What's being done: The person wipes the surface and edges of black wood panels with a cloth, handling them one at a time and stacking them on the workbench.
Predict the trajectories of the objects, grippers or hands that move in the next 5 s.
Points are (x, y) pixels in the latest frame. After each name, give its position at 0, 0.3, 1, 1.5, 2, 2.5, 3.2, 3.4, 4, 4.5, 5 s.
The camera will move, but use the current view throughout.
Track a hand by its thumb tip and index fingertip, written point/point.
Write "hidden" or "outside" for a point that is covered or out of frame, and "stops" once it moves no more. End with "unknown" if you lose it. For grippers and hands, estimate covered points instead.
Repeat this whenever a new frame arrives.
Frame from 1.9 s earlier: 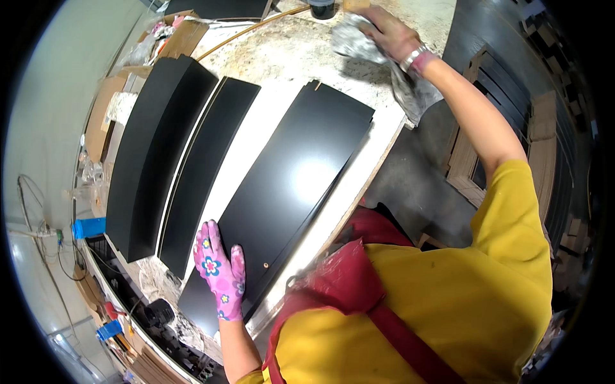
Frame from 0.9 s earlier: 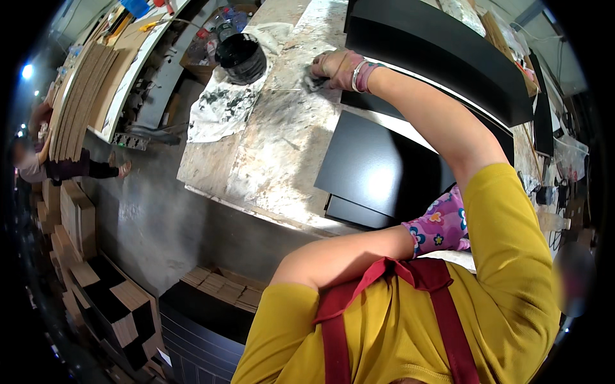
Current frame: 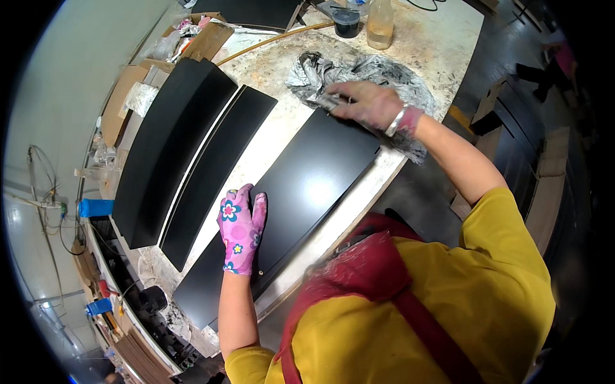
small gray pad: (330, 100) (365, 151) (387, 131) (284, 125) (237, 255) (188, 294) hidden hidden hidden hidden hidden
long black wood panel: (283, 206) (283, 206) (283, 206) (283, 206) (283, 206) (283, 206) (292, 199) (280, 208) (254, 207) (294, 229) (294, 214)
left hand: (259, 197)/(249, 187) (257, 198)/(248, 189) (254, 199)/(247, 193) (250, 190)/(228, 172) (226, 272)/(216, 259) (191, 310)/(185, 303) (179, 308)/(175, 303) (189, 299)/(187, 295) (164, 303)/(156, 297) (202, 338)/(192, 322) (267, 290)/(248, 266)
right hand: (333, 111)/(331, 92) (373, 159)/(366, 139) (393, 137)/(379, 124) (302, 133)/(284, 112) (241, 254)/(214, 250) (257, 246)/(229, 237) (316, 125)/(312, 99) (341, 102)/(342, 81) (350, 72)/(336, 61) (402, 144)/(385, 126) (361, 92)/(360, 68)

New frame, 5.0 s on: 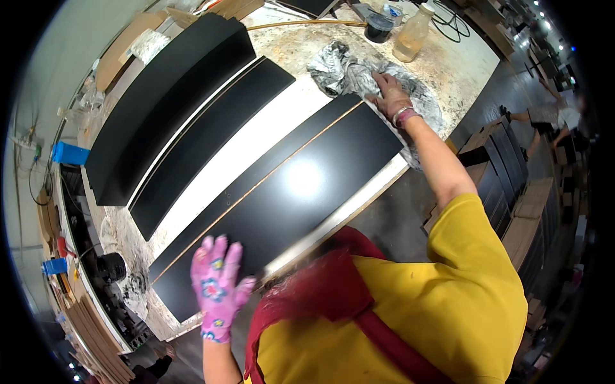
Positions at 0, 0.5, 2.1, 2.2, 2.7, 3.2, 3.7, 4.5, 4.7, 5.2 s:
large stained white cloth: (370, 84) (326, 131) (220, 136) (254, 103) (307, 93) (142, 195) (223, 126) (308, 94) (347, 85) (303, 54)
long black wood panel: (283, 200) (281, 224) stops
long black wood panel: (204, 139) (204, 139) (204, 139) (204, 139) (205, 157) (209, 162) (205, 189) (209, 176) (199, 169) (200, 191)
left hand: (249, 275)/(231, 245) (267, 267)/(258, 230) (231, 258)/(226, 232) (187, 241)/(183, 215) (125, 222)/(134, 220) (123, 248)/(127, 239) (117, 253)/(121, 245) (116, 248)/(123, 243) (94, 253)/(95, 245) (110, 305)/(98, 287)
right hand: (377, 95)/(381, 73) (315, 186)/(300, 172) (194, 94)/(205, 71) (233, 62)/(245, 43) (293, 67)/(302, 54) (142, 216)/(132, 208) (201, 156)/(193, 147) (310, 93)/(297, 87) (325, 76)/(314, 69) (292, 43)/(294, 24)

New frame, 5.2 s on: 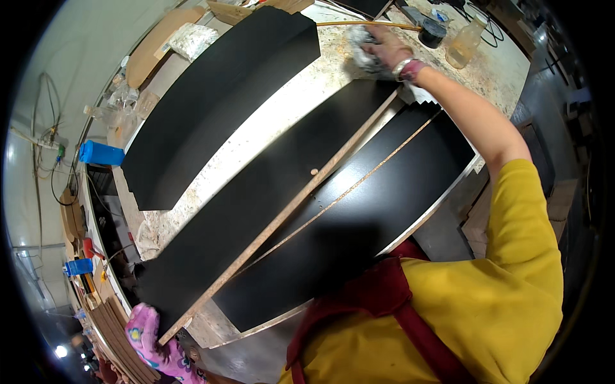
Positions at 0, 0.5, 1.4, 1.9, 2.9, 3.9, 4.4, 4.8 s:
large stained white cloth: (373, 58) (309, 110) (265, 152) (427, 86) (493, 150) hidden hidden (489, 104)
long black wood panel: (264, 197) (262, 212) (274, 213) (246, 152) (346, 215) (344, 211) stops
left hand: (165, 328)/(150, 310) (171, 326)/(170, 306) (188, 330)/(178, 323) (135, 269)/(125, 256) (201, 283)/(188, 270) (225, 264)/(222, 254) (339, 203)/(316, 179) (219, 239)/(208, 221)
right hand: (361, 45)/(360, 26) (308, 138)/(294, 123) (265, 156)/(250, 136) (393, 70)/(389, 51) (482, 132)/(471, 111) unknown

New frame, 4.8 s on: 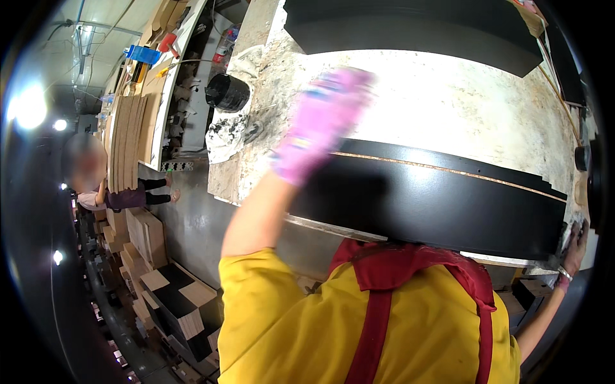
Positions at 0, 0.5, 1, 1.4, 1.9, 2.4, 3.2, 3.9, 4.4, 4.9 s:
large stained white cloth: (569, 240) (558, 226) (558, 225) (558, 221) (556, 222) (557, 218) (557, 227) (559, 235) (558, 231) (557, 216)
small gray pad: (252, 131) (247, 130) (260, 128) (331, 149) (309, 148) (298, 168) (512, 190) (567, 181) hidden hidden
left hand: (368, 117)/(371, 93) (250, 136)/(245, 125) (259, 139)/(256, 111) (303, 156)/(325, 135) (294, 160)/(311, 132) (295, 182)/(299, 153) (508, 201)/(511, 178) (562, 182)/(569, 176) (554, 189)/(561, 185) (437, 170)/(459, 155)
right hand: (576, 225)/(582, 218) (565, 217)/(574, 210) (564, 215)/(573, 209) (563, 213)/(572, 207) (562, 214)/(571, 209) (562, 213)/(571, 207) (558, 216)/(567, 213) (557, 218)/(565, 216) (558, 216)/(566, 213) (560, 212)/(568, 208)

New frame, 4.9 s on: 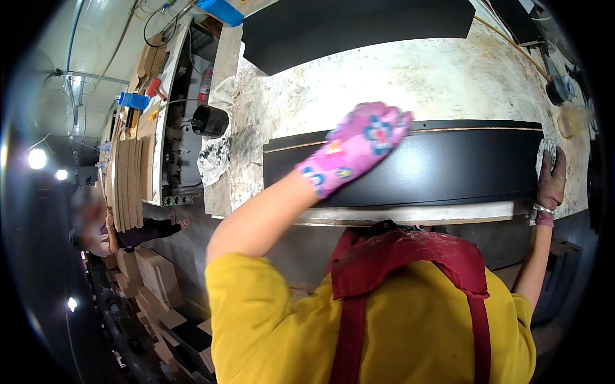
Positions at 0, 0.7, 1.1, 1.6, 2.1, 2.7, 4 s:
large stained white cloth: (546, 158) (554, 174) (493, 128) (502, 136) (324, 127) (364, 127) (532, 221)
left hand: (388, 135)/(404, 116) (236, 152)/(232, 131) (353, 219)/(374, 179) (356, 203)/(381, 188) (362, 205)/(389, 191) (363, 200)/(390, 189) (274, 143)/(273, 135)
right hand: (547, 152)/(556, 145) (560, 155)/(568, 146) (454, 147)/(450, 125) (492, 131)/(488, 107) (281, 149)/(277, 146) (327, 133)/(322, 126) (545, 175)/(544, 163)

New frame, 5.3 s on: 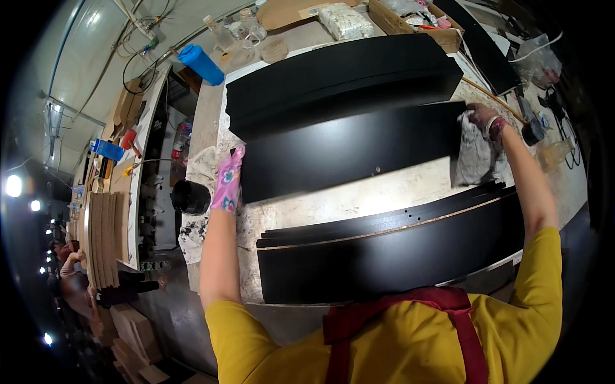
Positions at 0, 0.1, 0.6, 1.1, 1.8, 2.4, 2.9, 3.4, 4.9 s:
large stained white cloth: (476, 149) (478, 154) (437, 131) (511, 140) (470, 137) (385, 126) (490, 151) (545, 178) (470, 247)
long black wood panel: (356, 147) (352, 161) (359, 168) (357, 169) (352, 152) (341, 156) (372, 150) (453, 241) (399, 261)
left hand: (237, 149)/(235, 155) (242, 154)/(250, 160) (229, 167)/(238, 164) (218, 173)/(224, 167) (218, 169)/(227, 167) (240, 161)/(242, 162) (217, 191)/(213, 179) (247, 297)/(238, 279) (362, 234)/(360, 210)
right hand: (467, 112)/(466, 105) (463, 119)/(458, 109) (420, 132)/(414, 126) (485, 137)/(484, 136) (457, 112)/(455, 97) (371, 134)/(362, 123) (481, 125)/(476, 109) (553, 211)/(555, 182) (442, 259)/(431, 247)

